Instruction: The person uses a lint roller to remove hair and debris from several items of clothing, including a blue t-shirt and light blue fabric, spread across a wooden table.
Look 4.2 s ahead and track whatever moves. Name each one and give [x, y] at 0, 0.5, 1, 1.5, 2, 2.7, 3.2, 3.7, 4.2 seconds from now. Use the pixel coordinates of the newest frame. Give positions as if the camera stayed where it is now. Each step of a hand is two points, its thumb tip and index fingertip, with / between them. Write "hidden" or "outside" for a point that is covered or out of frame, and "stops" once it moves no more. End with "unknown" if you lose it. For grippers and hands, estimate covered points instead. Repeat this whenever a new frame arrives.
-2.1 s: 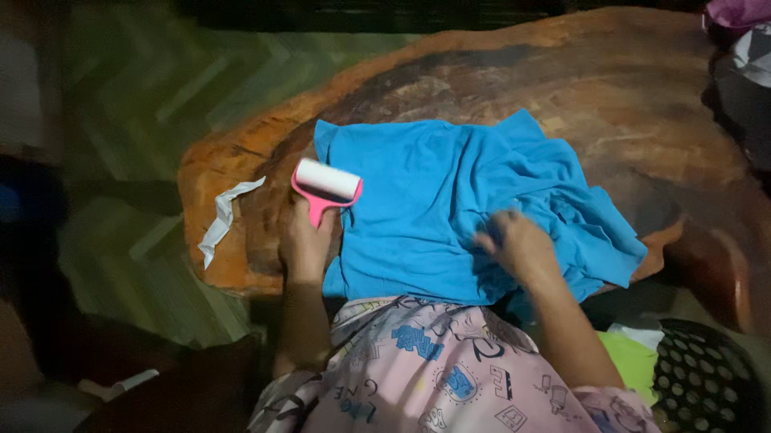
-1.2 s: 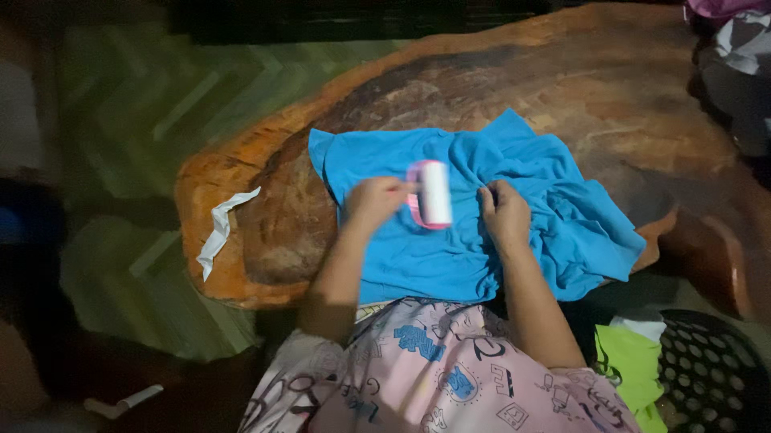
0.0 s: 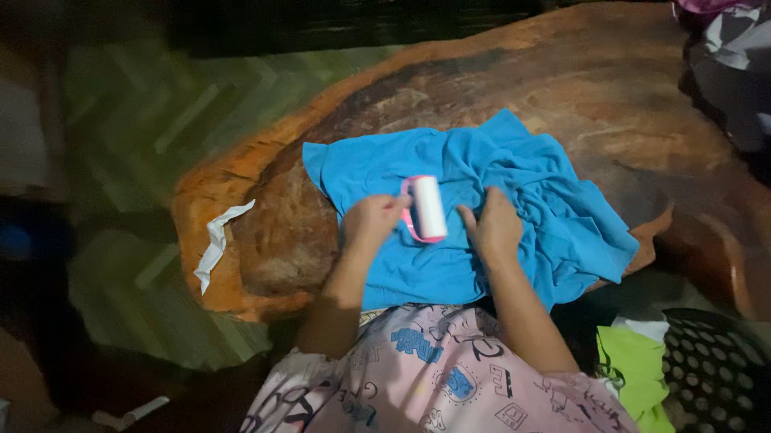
pink lint roller with white roll: [422, 209] [409, 204] [416, 199] [373, 181] [344, 133] [353, 142] [414, 180] [370, 201] [386, 212]
blue t-shirt: [470, 219] [470, 208] [481, 199] [489, 202] [488, 203] [488, 201] [479, 206] [477, 203] [469, 203]
left hand: [405, 202]/[395, 210] [393, 198]/[380, 212] [401, 189]/[391, 205] [366, 191]/[359, 203] [349, 162]/[342, 158] [351, 171]/[346, 164] [401, 188]/[394, 191] [361, 200]/[351, 212] [377, 211]/[365, 221]
right hand: [461, 206]/[489, 191] [478, 182]/[490, 168] [495, 166]/[510, 150] [457, 195]/[471, 180] [408, 238]/[410, 233] [363, 263]/[363, 253] [423, 235]/[445, 197] [432, 263]/[464, 200] [434, 259]/[470, 191]

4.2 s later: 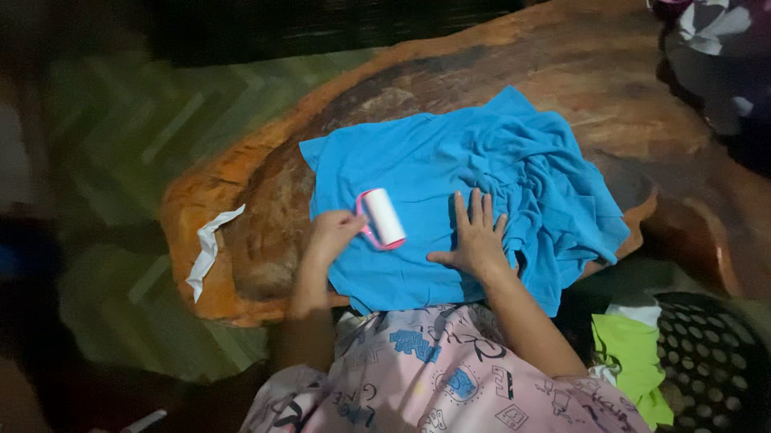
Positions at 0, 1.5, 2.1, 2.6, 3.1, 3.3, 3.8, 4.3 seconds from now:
pink lint roller with white roll: [378, 219] [371, 211] [413, 190] [406, 191] [429, 209] [391, 217] [410, 217] [464, 203]
blue t-shirt: [460, 204] [455, 205] [450, 209] [449, 210] stops
left hand: [369, 218]/[358, 229] [356, 208]/[342, 221] [400, 185]/[390, 194] [389, 185]/[379, 203] [415, 204]/[403, 215] [383, 210]/[367, 225] [395, 212]/[382, 223] [449, 199]/[437, 207]
right hand: [429, 263]/[461, 193] [469, 228]/[479, 211] [485, 279]/[488, 274] [466, 229]/[479, 181] [479, 252]/[495, 178] [480, 253]/[496, 179] stops

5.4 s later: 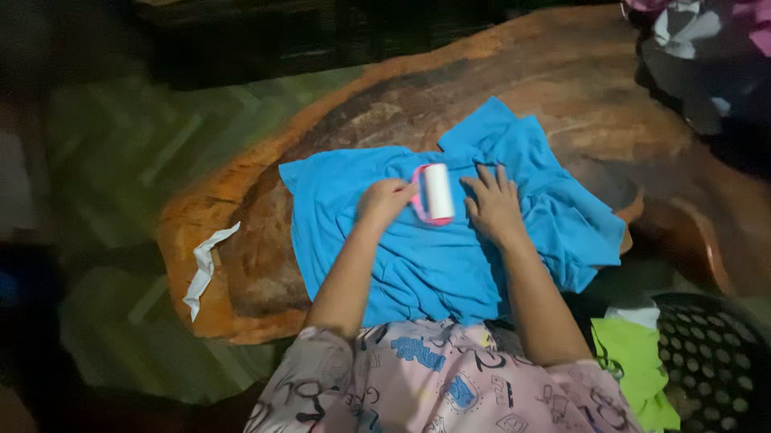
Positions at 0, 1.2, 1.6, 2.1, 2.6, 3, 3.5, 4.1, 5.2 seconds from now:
pink lint roller with white roll: [431, 194] [415, 195] [375, 196] [344, 217] [349, 202] [346, 202] [392, 198] [417, 201] [366, 200]
blue t-shirt: [448, 226] [452, 226] [456, 227] [464, 226] stops
left hand: [416, 187]/[408, 194] [404, 175]/[390, 191] [361, 180]/[350, 198] [345, 225]/[325, 241] [335, 207]/[337, 218] [333, 201]/[331, 213] [382, 184]/[371, 196] [409, 182]/[390, 197] [357, 183]/[344, 198]
right hand: [466, 202]/[467, 179] [458, 247]/[478, 171] [459, 242]/[477, 171] [465, 242]/[465, 231] [412, 213]/[408, 203] [432, 241]/[442, 167] stops

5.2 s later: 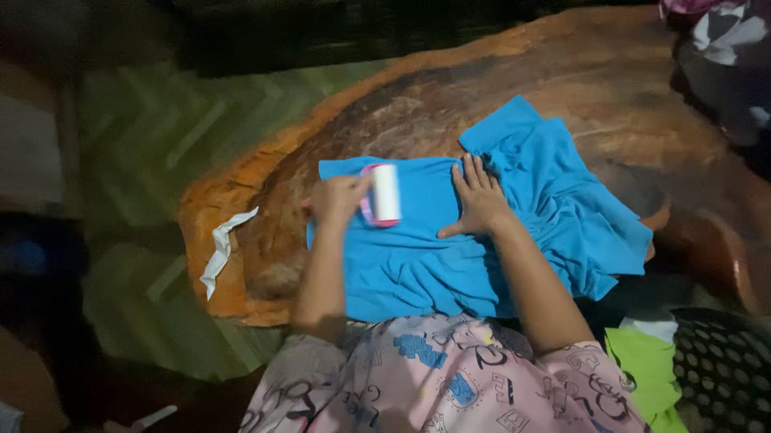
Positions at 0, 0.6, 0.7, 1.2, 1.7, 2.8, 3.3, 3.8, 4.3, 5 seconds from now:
pink lint roller with white roll: [378, 195] [363, 195] [399, 193] [366, 191] [392, 159] [403, 227] [366, 184] [354, 238] [447, 185] [489, 136]
blue t-shirt: [478, 224] [480, 222] [479, 221] [479, 228] [477, 237] [471, 261] [463, 129] [445, 204] [440, 213] [415, 200]
left hand: [370, 178]/[357, 192] [357, 176]/[345, 194] [390, 178]/[380, 188] [354, 178]/[348, 191] [387, 186]/[374, 170] [391, 249]/[385, 234] [376, 179]/[352, 159] [334, 252]/[330, 231] [431, 204]/[429, 189] [466, 161]/[464, 141]
right hand: [442, 242]/[457, 165] [443, 241]/[458, 164] [442, 239]/[457, 163] [451, 211]/[463, 167] [519, 176]/[553, 147] [522, 258]/[519, 233] [538, 124]/[565, 116] [520, 282]/[509, 262] [559, 214]/[594, 197] [509, 179]/[532, 161]

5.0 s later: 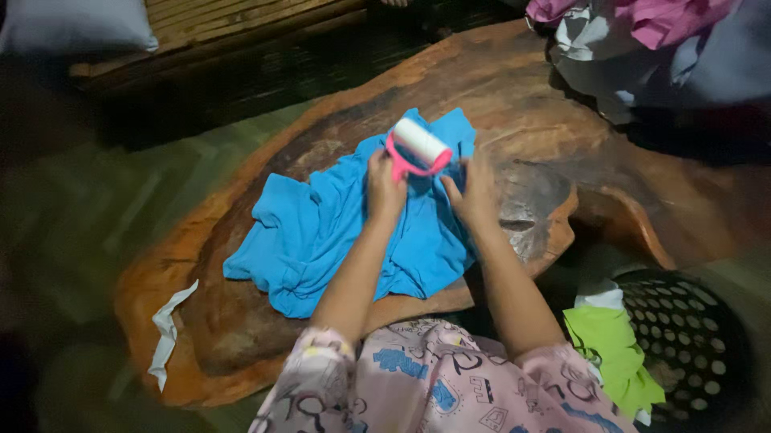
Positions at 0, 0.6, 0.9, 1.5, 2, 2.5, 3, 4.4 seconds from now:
pink lint roller with white roll: [416, 148] [361, 220] [350, 224] [335, 209] [447, 223] [457, 231] [437, 251] [423, 216]
blue t-shirt: [361, 219] [371, 204] [371, 201] [361, 190] [363, 180] [366, 180] [370, 180] [375, 189]
left hand: [401, 174]/[394, 156] [356, 243]/[349, 238] [336, 249]/[331, 240] [335, 232]/[323, 227] [440, 244]/[432, 238] [445, 247]/[435, 249] [421, 262]/[414, 263] [399, 227]/[399, 234]
right hand: [441, 182]/[457, 162] [468, 273]/[470, 267] [463, 199]/[477, 178] [454, 201]/[480, 165] [473, 180]/[480, 175] [477, 178]/[486, 176] [483, 175]/[490, 175] [483, 196]/[499, 194]

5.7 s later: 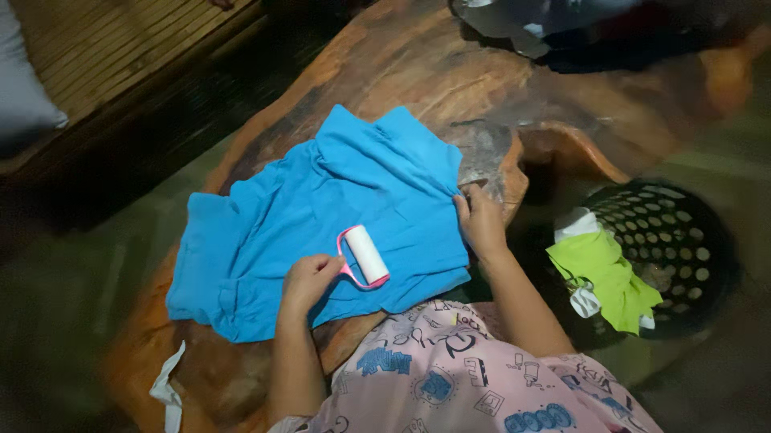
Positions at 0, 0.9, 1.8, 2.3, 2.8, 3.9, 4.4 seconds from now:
pink lint roller with white roll: [360, 257] [361, 250] [401, 237] [348, 256] [376, 219] [394, 198] [314, 234]
blue t-shirt: [325, 229] [323, 227] [322, 250] [318, 257] [327, 249] [317, 254] [319, 247]
left hand: [344, 259]/[337, 272] [344, 256]/[340, 268] [384, 239]/[377, 251] [335, 257]/[329, 270] [361, 220]/[354, 232] [378, 196]/[370, 209] [294, 235]/[290, 252]
right hand: [457, 197]/[462, 191] [439, 210]/[458, 202] [422, 186]/[450, 166] [436, 175]/[456, 164] [419, 202]/[415, 175] [413, 128]/[419, 127] [396, 143]/[407, 128]

